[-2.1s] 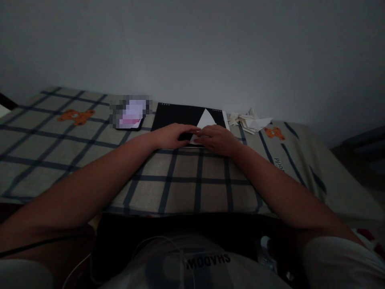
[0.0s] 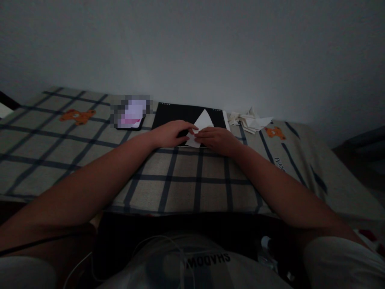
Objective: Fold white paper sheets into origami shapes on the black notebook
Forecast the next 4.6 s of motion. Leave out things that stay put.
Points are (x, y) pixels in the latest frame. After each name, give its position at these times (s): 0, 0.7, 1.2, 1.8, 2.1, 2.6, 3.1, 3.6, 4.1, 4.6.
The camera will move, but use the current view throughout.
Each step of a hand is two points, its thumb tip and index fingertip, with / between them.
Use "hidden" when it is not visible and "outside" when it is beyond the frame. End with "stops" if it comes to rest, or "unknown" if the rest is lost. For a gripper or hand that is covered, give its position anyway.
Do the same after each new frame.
white paper strip: (192, 140) (192, 141) (195, 143) (194, 145) (196, 145) (195, 144) (198, 147) (194, 145) stops

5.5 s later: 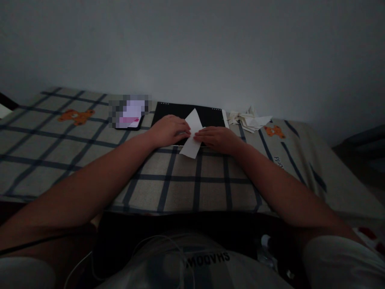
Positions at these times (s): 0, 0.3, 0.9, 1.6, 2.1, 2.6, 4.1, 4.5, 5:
white paper strip: (191, 146) (195, 147) (196, 149) (196, 149) (197, 150) (194, 149) hidden (207, 117) (195, 122)
left hand: (189, 136)/(189, 135) (189, 136)/(189, 135) (189, 137)/(188, 135) (188, 137)/(193, 137) (188, 137)/(193, 138) (185, 136)/(193, 136) (183, 136)/(193, 136) (188, 129)/(191, 128) (190, 124)/(188, 123)

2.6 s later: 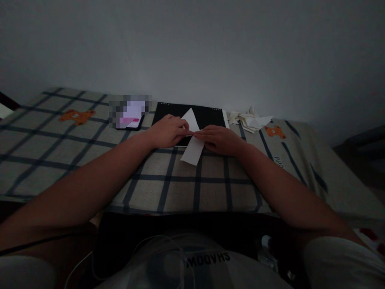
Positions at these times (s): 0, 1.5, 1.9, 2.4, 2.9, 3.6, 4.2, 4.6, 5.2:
white paper strip: (194, 149) hidden (207, 117) (196, 122) (190, 120) (197, 127) (197, 129) (197, 130) (198, 127)
left hand: (185, 136)/(193, 136) (184, 136)/(193, 136) (188, 129)/(192, 128) (190, 124)/(188, 123) (188, 118)/(185, 119) (192, 126)/(190, 128) (194, 131)/(195, 129) (193, 131)/(194, 129) (193, 127)/(192, 124)

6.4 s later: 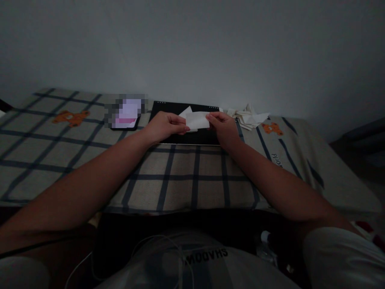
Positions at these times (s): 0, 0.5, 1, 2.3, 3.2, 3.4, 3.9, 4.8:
white paper strip: (197, 121) (194, 122) (194, 121) (191, 128) (193, 125) (193, 126) (193, 125) (195, 123)
left hand: (190, 130)/(187, 127) (187, 120)/(185, 121) (187, 118)/(185, 120) (194, 126)/(185, 126) (192, 126)/(188, 126) (192, 124)/(189, 124) (192, 122)/(190, 121) (194, 127)/(191, 127)
right hand: (205, 115)/(205, 117) (203, 117)/(203, 118) (203, 119)/(204, 120) (194, 125)/(194, 127) (197, 125)/(199, 125) stops

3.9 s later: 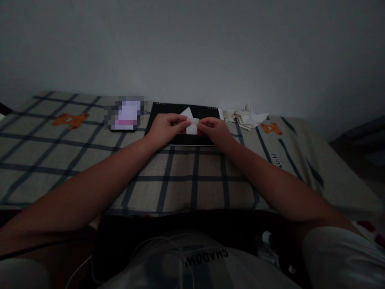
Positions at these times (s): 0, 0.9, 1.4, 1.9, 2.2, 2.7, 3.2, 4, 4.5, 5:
left hand: (191, 123)/(189, 122) (194, 128)/(191, 128) (194, 129)/(191, 127) (191, 124)/(190, 124) (191, 124)/(191, 121) (194, 127)/(192, 125) (191, 125)/(192, 122) (193, 124)/(192, 126) (194, 129)/(191, 134) (194, 126)/(193, 127)

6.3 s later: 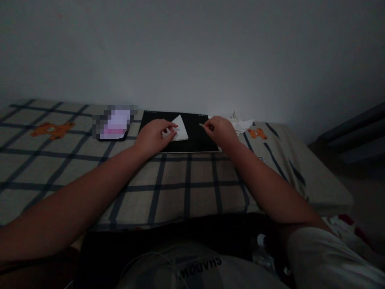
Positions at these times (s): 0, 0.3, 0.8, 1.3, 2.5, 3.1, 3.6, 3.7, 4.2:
white paper sheet with diagonal creases: (180, 129) (179, 130) (180, 131) (174, 127) (185, 123) (185, 126) (188, 128) (189, 128) (180, 150)
left hand: (178, 134)/(178, 129) (177, 141)/(175, 130) (178, 139)/(176, 129) (163, 119)/(166, 125) (171, 128)/(169, 130) (167, 125)/(166, 122) (166, 124)/(169, 127) (168, 124)/(167, 126) (184, 137)/(184, 141)
right hand: (204, 128)/(203, 131) (219, 130)/(218, 132) (199, 130)/(201, 131) (188, 149)/(186, 145) (200, 124)/(200, 123) (202, 122)/(201, 122) (206, 118)/(202, 121) (203, 121)/(200, 120) (192, 135)/(186, 123)

